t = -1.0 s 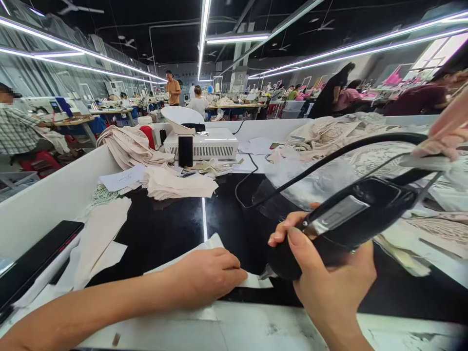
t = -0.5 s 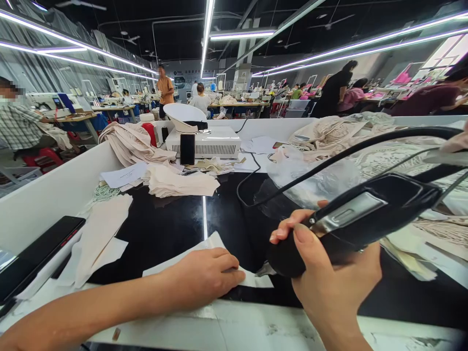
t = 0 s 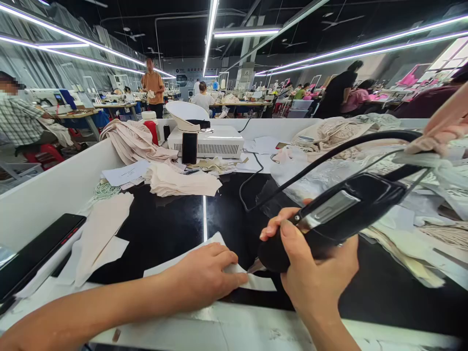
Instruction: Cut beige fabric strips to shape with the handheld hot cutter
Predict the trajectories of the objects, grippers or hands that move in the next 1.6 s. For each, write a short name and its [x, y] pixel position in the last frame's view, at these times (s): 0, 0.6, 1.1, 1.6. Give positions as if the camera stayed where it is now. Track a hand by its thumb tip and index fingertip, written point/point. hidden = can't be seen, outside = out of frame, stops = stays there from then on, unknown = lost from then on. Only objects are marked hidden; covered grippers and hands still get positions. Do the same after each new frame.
black handheld hot cutter: [331, 219] [323, 214] [316, 203] [312, 195]
beige fabric piece: [211, 253] [212, 255] [221, 259] [211, 271]
left hand: [233, 280]/[239, 279] [236, 282]/[240, 281] [235, 253]/[229, 243] [223, 251]/[215, 244]

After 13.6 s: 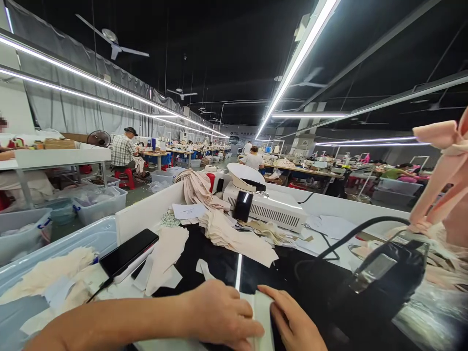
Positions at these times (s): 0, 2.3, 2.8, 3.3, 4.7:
black handheld hot cutter: [377, 288] hidden [387, 317] outside outside
beige fabric piece: [245, 304] [244, 311] [246, 311] [242, 315] [246, 311]
left hand: outside/[244, 327] outside outside outside outside

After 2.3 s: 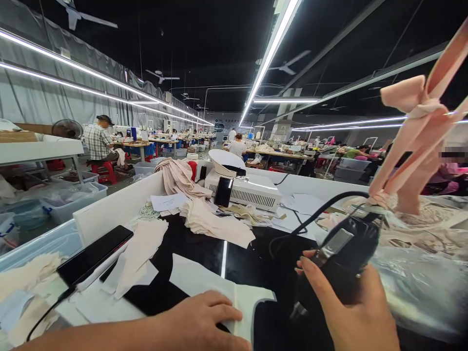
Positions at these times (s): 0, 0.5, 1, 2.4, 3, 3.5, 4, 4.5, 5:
black handheld hot cutter: hidden [341, 283] [364, 318] [356, 323] [353, 326] [353, 328] [355, 325] [357, 320] [352, 316]
left hand: outside/[245, 346] outside/[243, 344] outside [247, 345]/outside [239, 345]/outside [238, 341]/[246, 349] [237, 343]/[243, 350] stops

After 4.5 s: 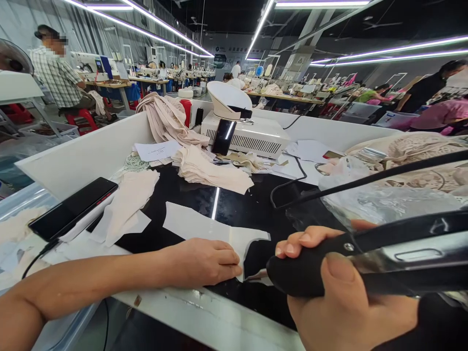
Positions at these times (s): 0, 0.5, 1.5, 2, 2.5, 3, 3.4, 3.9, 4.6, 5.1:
black handheld hot cutter: [380, 261] [380, 259] [376, 257] [374, 255] [458, 252] [423, 240] [424, 240] [419, 236] [416, 245] [429, 259]
beige fabric piece: [215, 232] [215, 233] [215, 231] [215, 231] [212, 234] [202, 234] stops
left hand: [232, 269]/[237, 271] [233, 270]/[237, 273] [232, 271]/[239, 273] [231, 271]/[238, 273] [233, 281]/[228, 281] [259, 275]/[257, 268] [253, 274]/[249, 261] [254, 274]/[250, 261] [252, 273]/[249, 262] [250, 278]/[247, 270]
right hand: [312, 234]/[351, 222] [308, 233]/[343, 222] [304, 230]/[344, 222] [303, 228]/[342, 221] [352, 220]/[392, 219] [353, 214]/[365, 225] [354, 217]/[365, 228] [346, 216]/[360, 225] [342, 219]/[367, 224] [344, 231]/[369, 238]

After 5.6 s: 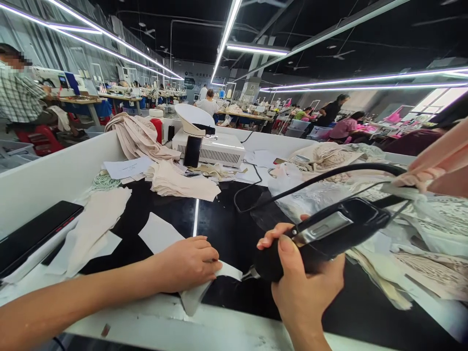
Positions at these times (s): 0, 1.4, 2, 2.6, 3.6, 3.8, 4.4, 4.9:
black handheld hot cutter: [322, 236] [312, 225] [309, 229] [315, 233] [327, 254] [326, 256] [319, 246] [298, 230]
beige fabric piece: [177, 244] [178, 244] [177, 243] [177, 243] [185, 242] [184, 243] [190, 246] [191, 246]
left hand: [213, 274]/[213, 270] [218, 271]/[214, 270] [218, 271]/[214, 270] [216, 271]/[213, 271] [197, 269]/[203, 279] [211, 286]/[205, 278] [228, 340]/[223, 279] [224, 341]/[222, 282]
right hand: [274, 224]/[295, 222] [270, 216]/[293, 214] [264, 222]/[286, 215] [271, 222]/[290, 218] [267, 239]/[300, 238] [266, 239]/[298, 239] [265, 229]/[300, 227] [254, 217]/[283, 216]

